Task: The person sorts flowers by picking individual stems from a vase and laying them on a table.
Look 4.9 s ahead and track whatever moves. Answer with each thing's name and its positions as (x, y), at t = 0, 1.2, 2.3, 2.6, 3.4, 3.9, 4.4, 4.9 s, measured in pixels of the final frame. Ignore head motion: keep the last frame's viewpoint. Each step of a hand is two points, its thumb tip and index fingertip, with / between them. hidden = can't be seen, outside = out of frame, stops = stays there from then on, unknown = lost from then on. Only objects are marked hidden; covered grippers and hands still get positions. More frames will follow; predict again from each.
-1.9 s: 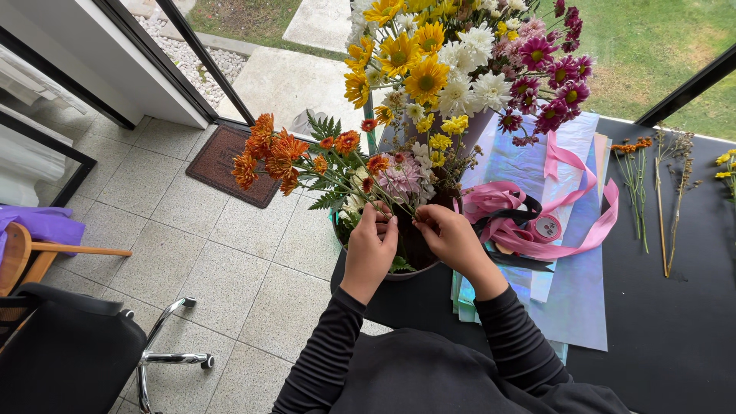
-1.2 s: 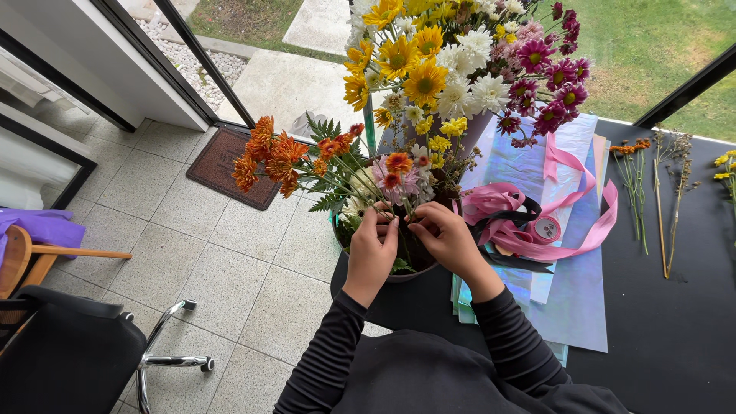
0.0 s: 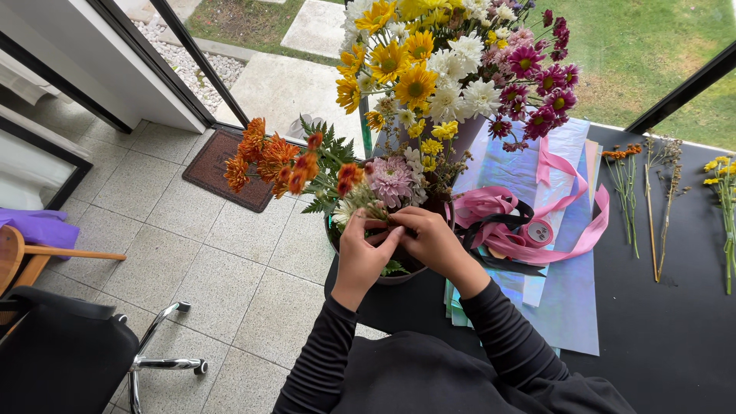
bunch of small orange chrysanthemum stems: (342, 193) (304, 265) (307, 257) (308, 254) (310, 256) (308, 266) (306, 270) (303, 276)
left hand: (399, 229)/(385, 211) (351, 240)/(353, 239) (361, 239)/(353, 233) (352, 236)/(345, 234) (367, 238)/(364, 235) (364, 242)/(362, 239) (364, 247)/(362, 243) (362, 249)/(361, 246)
right hand: (397, 230)/(387, 220) (390, 258)/(395, 223) (405, 235)/(396, 230) (409, 236)/(400, 230) (411, 238)/(411, 217) (401, 250)/(405, 218) (398, 251)/(396, 223) (397, 254)/(403, 219)

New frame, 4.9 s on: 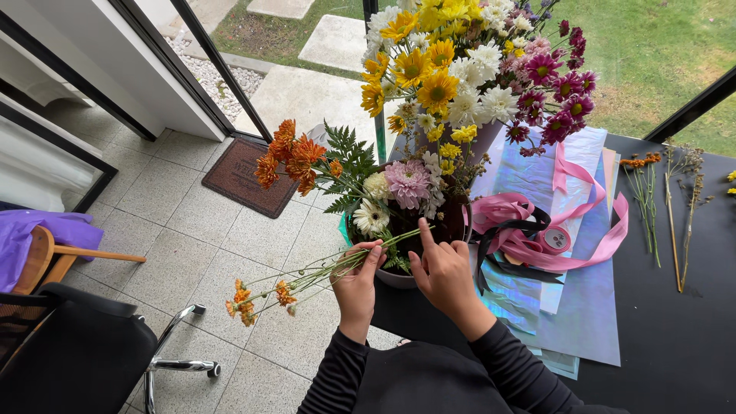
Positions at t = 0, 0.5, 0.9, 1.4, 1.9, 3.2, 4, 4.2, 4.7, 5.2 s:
bunch of small orange chrysanthemum stems: (321, 273) (321, 266) (323, 252) (367, 252) (485, 230) (644, 204) (647, 203) (643, 209) stops
left hand: (379, 248)/(378, 246) (376, 251)/(375, 249) (380, 258)/(374, 240) (360, 260)/(347, 224) (515, 244)/(505, 208) (663, 267)/(629, 248) (664, 265)/(644, 253) (656, 239)/(641, 242) (597, 206)/(628, 189) (563, 244)/(541, 215)
right hand: (413, 253)/(419, 220) (415, 248)/(414, 235) (424, 266)/(421, 264) (424, 316)/(420, 314) (495, 314)/(488, 311) (653, 252)/(650, 250) (662, 247)/(659, 246) (691, 235)/(659, 234) (689, 299)/(654, 248) (623, 267)/(565, 222)

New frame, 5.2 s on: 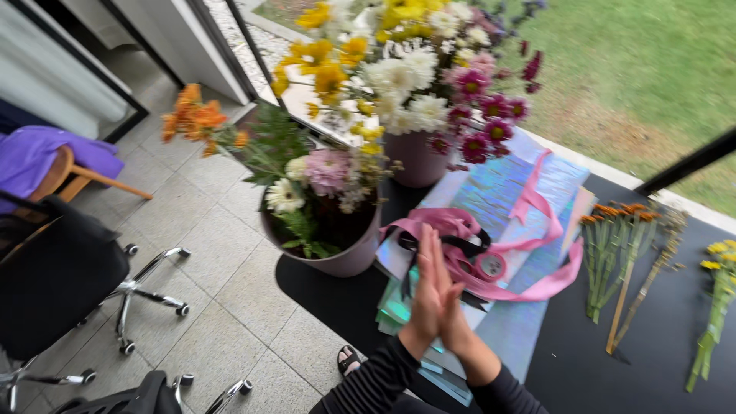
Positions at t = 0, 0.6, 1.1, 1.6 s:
left hand: (420, 258)/(426, 228) (199, 222)/(220, 188) (231, 216)/(252, 200) (241, 216)/(260, 204)
right hand: (452, 290)/(436, 238) (300, 238)/(290, 225) (318, 206)/(318, 189) (323, 208)/(321, 191)

